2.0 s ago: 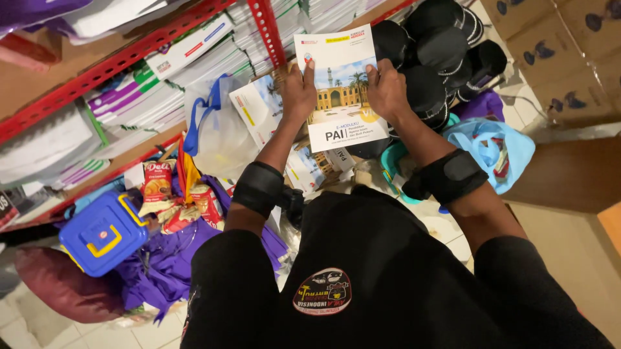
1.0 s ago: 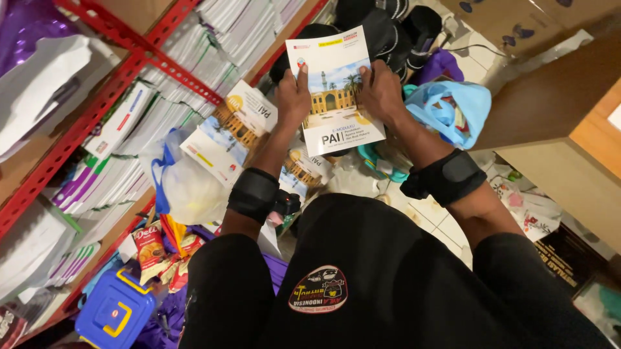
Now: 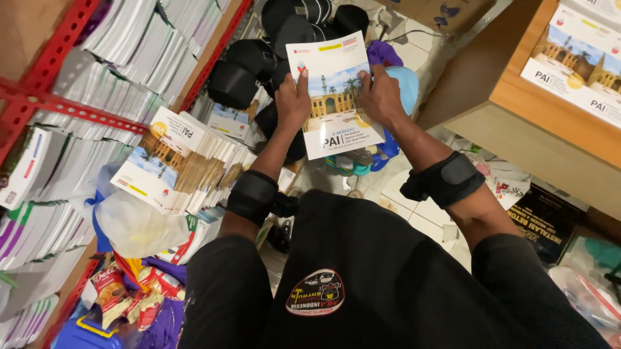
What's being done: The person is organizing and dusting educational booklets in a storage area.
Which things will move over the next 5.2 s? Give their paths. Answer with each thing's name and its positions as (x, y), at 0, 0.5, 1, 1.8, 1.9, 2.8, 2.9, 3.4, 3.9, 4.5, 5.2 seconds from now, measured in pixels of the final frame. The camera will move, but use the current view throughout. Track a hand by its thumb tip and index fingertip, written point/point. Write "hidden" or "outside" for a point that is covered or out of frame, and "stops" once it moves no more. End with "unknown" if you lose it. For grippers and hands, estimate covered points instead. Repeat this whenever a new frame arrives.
white PAI booklet with mosque cover: (335, 95) (353, 86) (362, 75) (405, 88) (416, 91) (472, 115) (474, 112) (474, 96) (483, 95) (521, 99) (553, 107)
left hand: (306, 71)/(304, 82) (328, 57)/(325, 62) (341, 41)/(338, 44) (392, 51)/(388, 52) (403, 55)/(398, 53) (462, 79)/(450, 84) (464, 77)/(449, 84) (470, 57)/(463, 56) (479, 57)/(465, 61) (519, 60)/(498, 69) (552, 71)/(534, 77)
right hand: (362, 71)/(368, 77) (385, 65)/(389, 69) (397, 57)/(400, 67) (443, 76)/(443, 86) (454, 79)/(454, 88) (516, 104)/(513, 109) (518, 102)/(515, 108) (516, 89)/(514, 97) (525, 88)/(521, 100) (569, 90)/(564, 102) (599, 100)/(592, 110)

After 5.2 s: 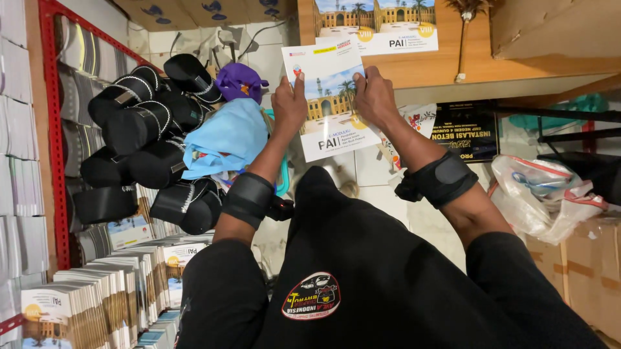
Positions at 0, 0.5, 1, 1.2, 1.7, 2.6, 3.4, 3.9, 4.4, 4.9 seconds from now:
white PAI booklet with mosque cover: (331, 98) (326, 74) (327, 53) (333, 49) (351, 29) (361, 2) outside outside outside outside
brown feather duster: (468, 7) (468, 7) (468, 7) (468, 7) (468, 7) (468, 7) (468, 7) outside outside outside
left hand: (302, 75)/(300, 80) (296, 47)/(295, 50) (314, 40)/(302, 32) (321, 49)/(312, 25) (336, 39)/(326, 8) (347, 7)/outside outside outside outside outside
right hand: (357, 73)/(363, 80) (352, 50)/(358, 53) (357, 30)/(363, 39) (359, 25)/(364, 33) outside/(382, 11) outside (431, 0)/outside (451, 30)/(465, 23) outside (403, 5)/(405, 5)

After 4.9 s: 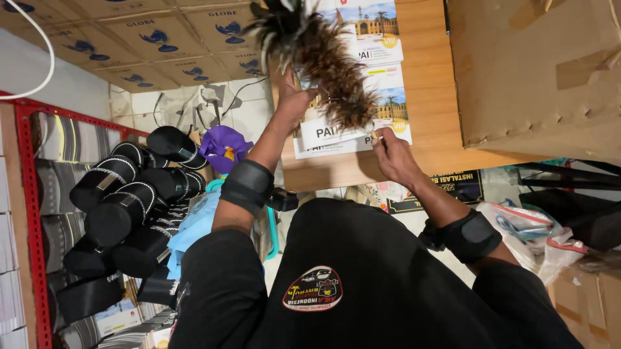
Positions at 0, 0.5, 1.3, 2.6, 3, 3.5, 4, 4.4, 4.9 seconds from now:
brown feather duster: (332, 74) (373, 59) (358, 62) (365, 58) (323, 78) (354, 63) (355, 71) (348, 73) (357, 58)
left hand: (323, 89)/(306, 57) (315, 94)/(305, 64) (318, 93)/(307, 65) (316, 96)/(306, 66) (311, 84)/(307, 66) (320, 94)/(310, 66) (323, 94)/(311, 66) (323, 90)/(297, 62) (322, 87)/(309, 58)
right hand: (375, 140)/(377, 135) (394, 130)/(397, 126) (390, 130)/(392, 126) (395, 125)/(398, 120) (380, 140)/(381, 132) (393, 133)/(396, 128) (397, 139)/(398, 132) (393, 138)/(395, 131) (396, 128)/(399, 121)

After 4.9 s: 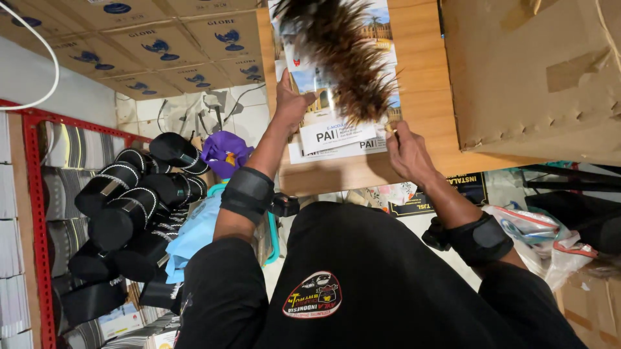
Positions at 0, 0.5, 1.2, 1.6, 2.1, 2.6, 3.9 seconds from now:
white PAI booklet with mosque cover: (330, 94) (330, 92) (328, 91) (320, 93) (316, 92) (316, 102) (321, 122)
brown feather duster: (349, 65) (342, 66) (320, 80) (366, 55) (432, 45) (425, 46) (424, 56)
left hand: (316, 94)/(303, 65) (318, 90)/(296, 62) (306, 95)/(309, 77) (311, 97)/(297, 67) (305, 100)/(288, 70) (304, 109)/(291, 83) (295, 104)/(289, 104)
right hand: (389, 134)/(392, 126) (385, 132)/(388, 126) (376, 143)/(377, 135) (399, 126)/(402, 121) (430, 112)/(434, 113) (427, 109)/(431, 108) (344, 125)/(345, 128)

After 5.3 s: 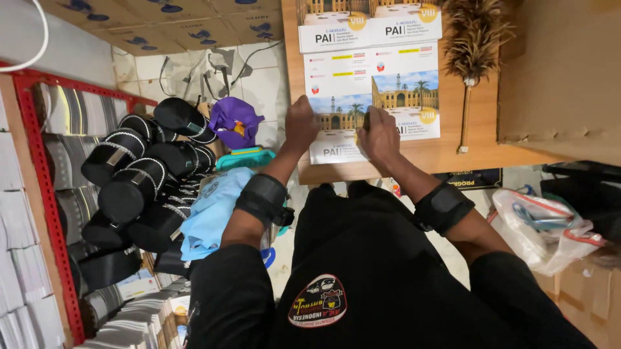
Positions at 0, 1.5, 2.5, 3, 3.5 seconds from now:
left hand: (314, 113)/(308, 106) (317, 98)/(309, 88) stops
right hand: (360, 130)/(370, 107) (356, 118)/(366, 91) stops

